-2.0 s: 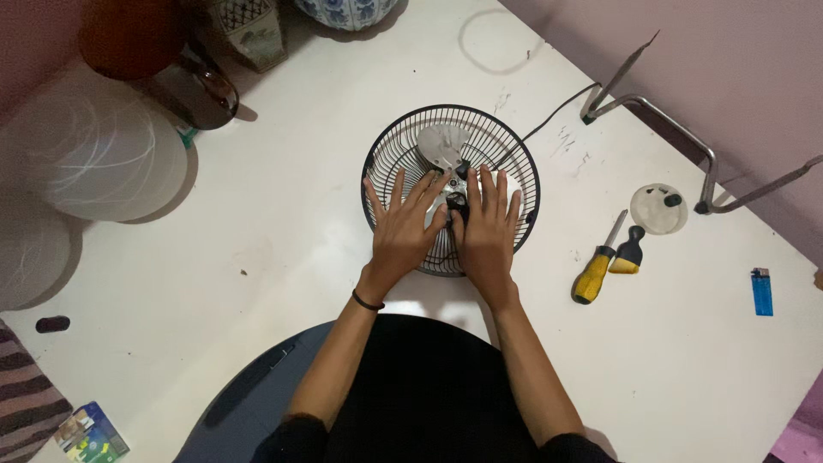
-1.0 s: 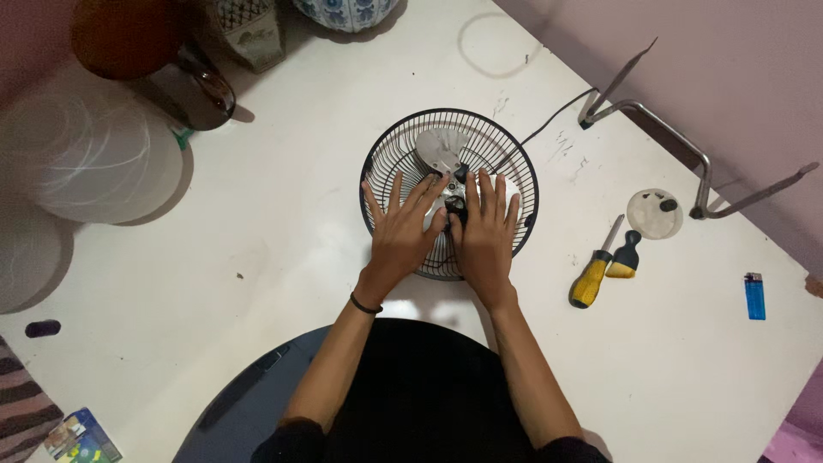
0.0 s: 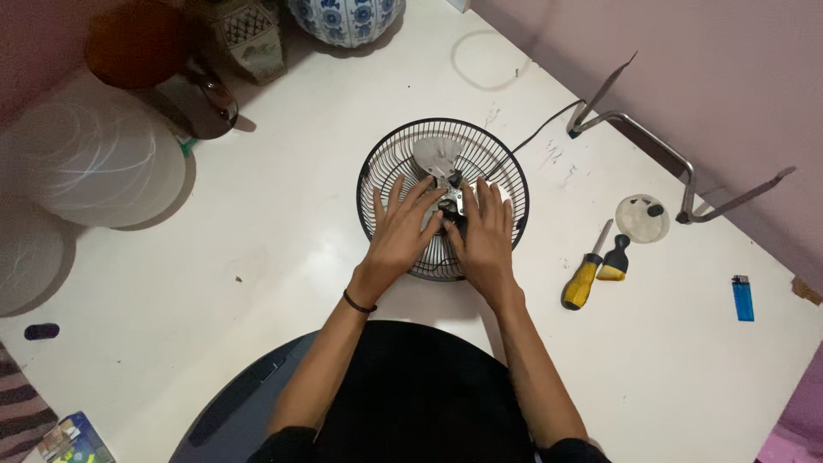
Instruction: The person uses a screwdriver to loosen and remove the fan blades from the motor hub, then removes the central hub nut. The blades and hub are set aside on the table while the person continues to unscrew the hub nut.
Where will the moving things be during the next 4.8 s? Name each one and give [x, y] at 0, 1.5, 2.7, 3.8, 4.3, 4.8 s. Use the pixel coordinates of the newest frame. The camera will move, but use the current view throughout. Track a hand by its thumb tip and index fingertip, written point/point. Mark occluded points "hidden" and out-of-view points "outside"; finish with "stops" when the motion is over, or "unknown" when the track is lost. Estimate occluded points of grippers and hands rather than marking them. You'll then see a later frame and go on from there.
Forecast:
left hand: [441, 214]/[442, 190] [557, 268]/[581, 254] [567, 288]/[597, 261] [569, 283]/[593, 266] [568, 289]/[594, 266] [558, 300]/[586, 270]
right hand: [446, 222]/[468, 184] [558, 282]/[563, 274] [558, 301]/[594, 288] [566, 298]/[597, 284] [579, 299]/[602, 281] [588, 304]/[613, 282]

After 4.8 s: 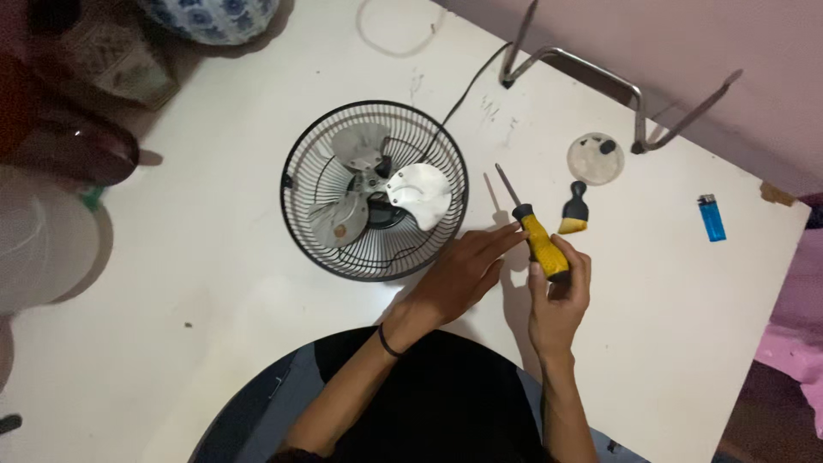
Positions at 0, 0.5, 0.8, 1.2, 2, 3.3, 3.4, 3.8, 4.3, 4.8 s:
yellow and black screwdriver: [534, 229] [501, 231] [475, 240] [454, 250] [459, 241] [439, 232] [440, 232] [442, 230] [444, 228] [443, 218]
left hand: [500, 268]/[520, 232] [398, 233]/[406, 215] [338, 223]/[342, 201] [336, 226]/[337, 204] [340, 223]/[346, 209] [349, 215]/[354, 188] stops
right hand: [532, 264]/[552, 236] [526, 263]/[534, 237] [505, 268]/[513, 243] [489, 268]/[490, 246] [496, 260]/[493, 240] [476, 246]/[467, 227] [476, 245]/[467, 227] [479, 242]/[468, 224] [481, 238]/[469, 224] [485, 221]/[472, 218]

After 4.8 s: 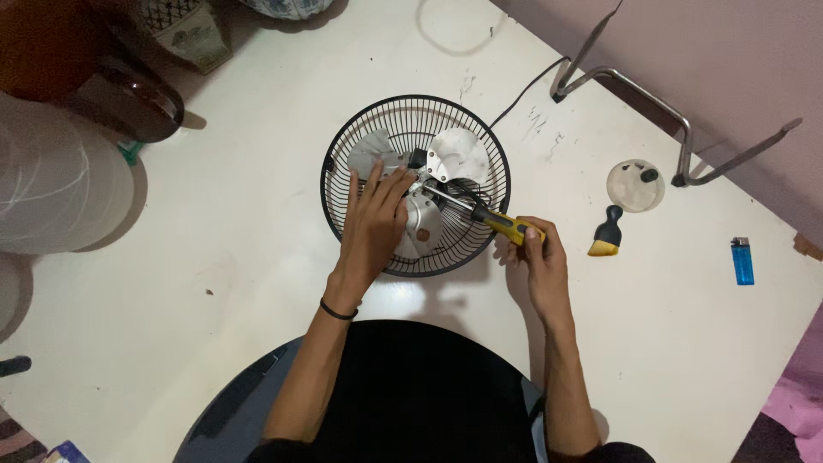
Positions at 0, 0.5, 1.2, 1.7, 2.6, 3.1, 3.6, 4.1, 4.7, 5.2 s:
left hand: [400, 202]/[410, 177] [400, 203]/[411, 172] [400, 203]/[413, 174] [402, 203]/[413, 174] [402, 202]/[413, 173] [401, 204]/[413, 174] [400, 204]/[412, 174] [382, 205]/[411, 175] [400, 189]/[427, 178] [396, 186]/[425, 176]
right hand: [531, 226]/[516, 222] [533, 218]/[521, 218] [524, 224]/[523, 212] [529, 220]/[523, 211] [512, 238]/[527, 212] [517, 231]/[532, 204] [522, 225]/[533, 203] [521, 223]/[522, 207] [526, 220]/[524, 205] [525, 221]/[532, 203]

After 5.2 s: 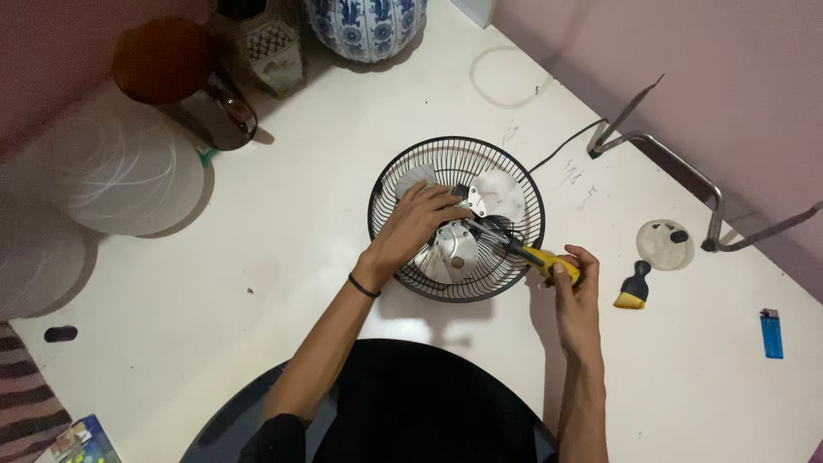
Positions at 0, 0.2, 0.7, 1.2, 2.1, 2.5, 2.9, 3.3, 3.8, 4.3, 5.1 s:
left hand: [439, 216]/[466, 211] [442, 216]/[467, 210] [452, 221]/[474, 213] [452, 215]/[472, 212] [450, 213]/[468, 214] [450, 214]/[471, 213] [449, 216]/[469, 214] [449, 221]/[466, 215] [450, 219]/[466, 216] [451, 221]/[468, 212] [436, 233]/[448, 210]
right hand: [556, 265]/[565, 250] [554, 268]/[568, 246] [553, 265]/[559, 253] [558, 266]/[560, 252] [547, 272]/[563, 252] [552, 268]/[559, 252] [564, 262]/[552, 254] [548, 271]/[558, 253] [550, 268]/[550, 256] [544, 276]/[555, 260] [568, 276]/[572, 271]

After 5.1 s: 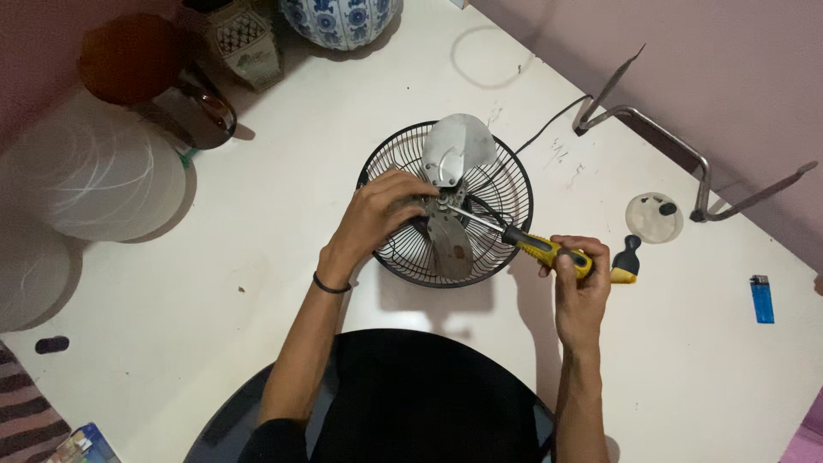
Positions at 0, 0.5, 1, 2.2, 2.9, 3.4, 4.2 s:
right hand: [561, 252]/[565, 246] [555, 258]/[565, 249] [558, 258]/[568, 249] [548, 258]/[561, 241] [536, 258]/[562, 225] [537, 253]/[554, 229] [541, 248]/[554, 218]

